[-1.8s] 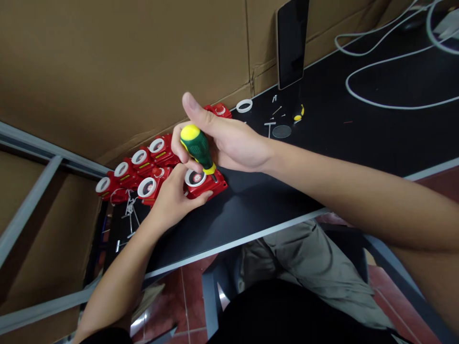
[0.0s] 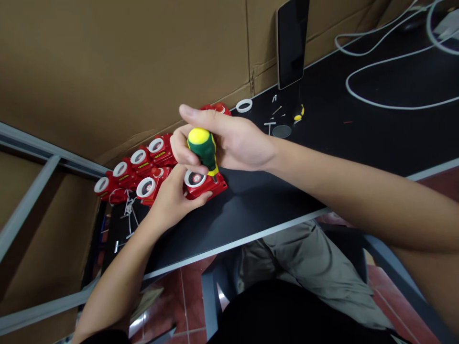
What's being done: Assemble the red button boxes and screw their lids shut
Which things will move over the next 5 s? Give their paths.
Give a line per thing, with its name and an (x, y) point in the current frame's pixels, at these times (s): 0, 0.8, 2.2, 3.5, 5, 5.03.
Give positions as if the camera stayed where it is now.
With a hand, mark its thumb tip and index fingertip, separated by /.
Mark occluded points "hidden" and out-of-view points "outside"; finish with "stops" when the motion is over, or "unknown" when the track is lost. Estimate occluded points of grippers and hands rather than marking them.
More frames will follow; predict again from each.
green and yellow screwdriver: (204, 153) (194, 154) (199, 160) (230, 118) (248, 130) (255, 120)
left hand: (209, 191)/(201, 172) (208, 190)/(198, 175) (209, 191)/(199, 169) (206, 189)/(190, 164) (207, 194)/(197, 185) (209, 194)/(198, 186)
right hand: (162, 63)/(193, 166) (154, 106)/(174, 168) (169, 166)/(168, 151) (178, 94)/(203, 93) (208, 156)/(209, 146) (205, 138)/(208, 134)

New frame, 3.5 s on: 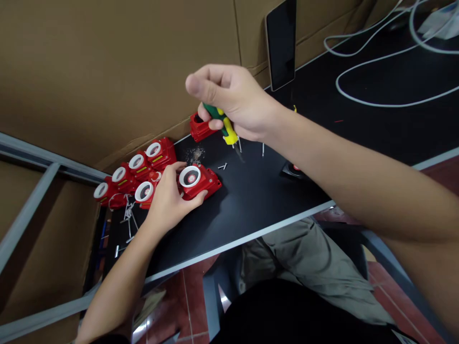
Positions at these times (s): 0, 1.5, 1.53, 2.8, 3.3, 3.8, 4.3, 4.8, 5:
green and yellow screwdriver: (222, 122) (242, 133) (249, 122) hidden hidden hidden (243, 148) (239, 165) (239, 166)
red button box with white ring: (199, 182) (210, 185) (210, 185) (215, 190) (210, 192) (211, 193) (209, 188) (207, 185) (207, 185)
small silver screw: (225, 165) (225, 165) (225, 165) (225, 165) (225, 165) (225, 165) (223, 162) (218, 181) (220, 181)
left hand: (204, 192)/(187, 167) (205, 196)/(195, 188) (207, 196)/(196, 189) (221, 201)/(212, 180) (213, 200)/(209, 187) (210, 199)/(219, 198) (210, 198)/(214, 192) (207, 194)/(213, 188) (207, 193)/(212, 187)
right hand: (171, 103)/(196, 100) (204, 159)/(205, 149) (200, 141)/(204, 138) (285, 107)/(280, 110) (235, 153)/(235, 157) (232, 165)/(233, 167) (225, 159)/(225, 166) (217, 175)/(219, 184) (218, 176)/(220, 185)

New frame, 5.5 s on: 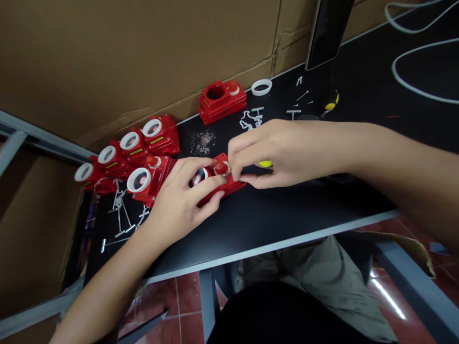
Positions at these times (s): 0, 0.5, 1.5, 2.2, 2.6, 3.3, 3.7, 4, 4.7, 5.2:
green and yellow screwdriver: (268, 163) hidden (250, 121) hidden (223, 115) hidden (211, 141) (220, 120) (218, 128) (218, 137)

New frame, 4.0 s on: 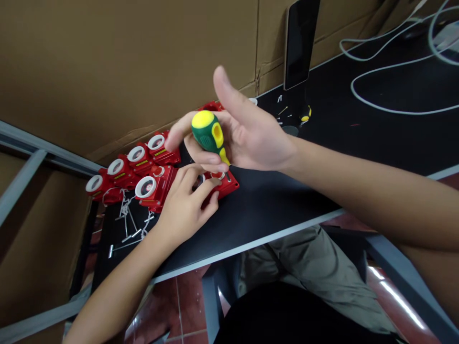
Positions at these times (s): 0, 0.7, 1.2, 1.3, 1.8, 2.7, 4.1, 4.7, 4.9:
green and yellow screwdriver: (212, 137) (211, 142) (212, 148) (213, 140) (212, 147) hidden (217, 144) (213, 153) (215, 154)
right hand: (191, 74)/(187, 152) (181, 71)/(191, 154) (172, 157)/(200, 140) (187, 67)/(184, 146) (179, 140)/(203, 140) unknown

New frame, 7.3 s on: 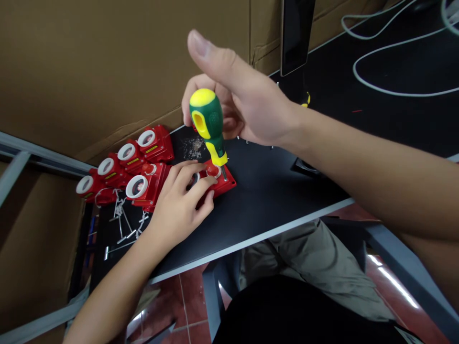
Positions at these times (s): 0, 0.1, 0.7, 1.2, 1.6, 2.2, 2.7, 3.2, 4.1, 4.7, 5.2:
green and yellow screwdriver: (209, 127) (210, 127) (209, 128) (212, 133) (237, 69) (221, 156) (214, 139) (211, 144) (212, 147) (213, 116) (224, 71)
small silver screw: hidden hidden hidden hidden (224, 160) hidden hidden hidden (205, 160) (208, 161) (212, 161)
left hand: (208, 189)/(217, 182) (208, 189)/(217, 183) (207, 189)/(216, 183) (208, 189)/(216, 182) (209, 190)/(216, 184) (201, 189)/(208, 185) stops
right hand: (165, 6)/(216, 108) (160, 4)/(222, 107) (181, 164)/(195, 152) (161, 165)/(217, 144) (171, 81)/(223, 121) (229, 163)/(230, 161) (211, 154)/(224, 146) (210, 164)/(216, 158) (213, 164)/(218, 157) (188, 127)/(205, 127) (187, 29)/(212, 60)

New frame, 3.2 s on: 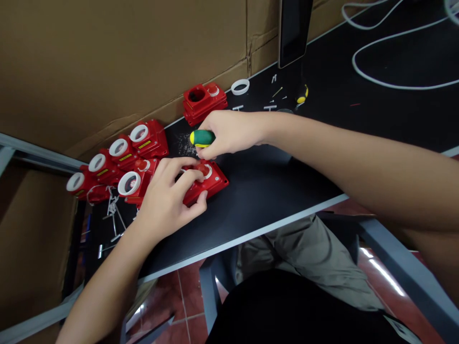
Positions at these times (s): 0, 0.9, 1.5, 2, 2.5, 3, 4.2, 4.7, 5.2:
green and yellow screwdriver: (206, 139) (207, 142) (207, 109) (216, 59) (202, 87) (196, 90) (188, 102) (198, 94) (181, 109)
red button box with white ring: (202, 182) (202, 181) (203, 181) (204, 181) (205, 181) (204, 181) (212, 190) stops
small silver screw: hidden (199, 156) (203, 157) (206, 157) (207, 158) (206, 158) (218, 169) stops
left hand: (201, 188)/(202, 182) (201, 188)/(203, 182) (202, 188)/(203, 184) (203, 189)/(205, 183) (204, 191)/(207, 183) (203, 190)/(207, 183) (210, 202)/(218, 197) stops
right hand: (205, 159)/(211, 154) (208, 160)/(213, 152) (181, 121)/(199, 121) (174, 9)/(203, 46) (164, 67)/(196, 84) (155, 76)/(187, 85) (190, 157)/(187, 129) (173, 148)/(196, 134) (199, 163)/(206, 141)

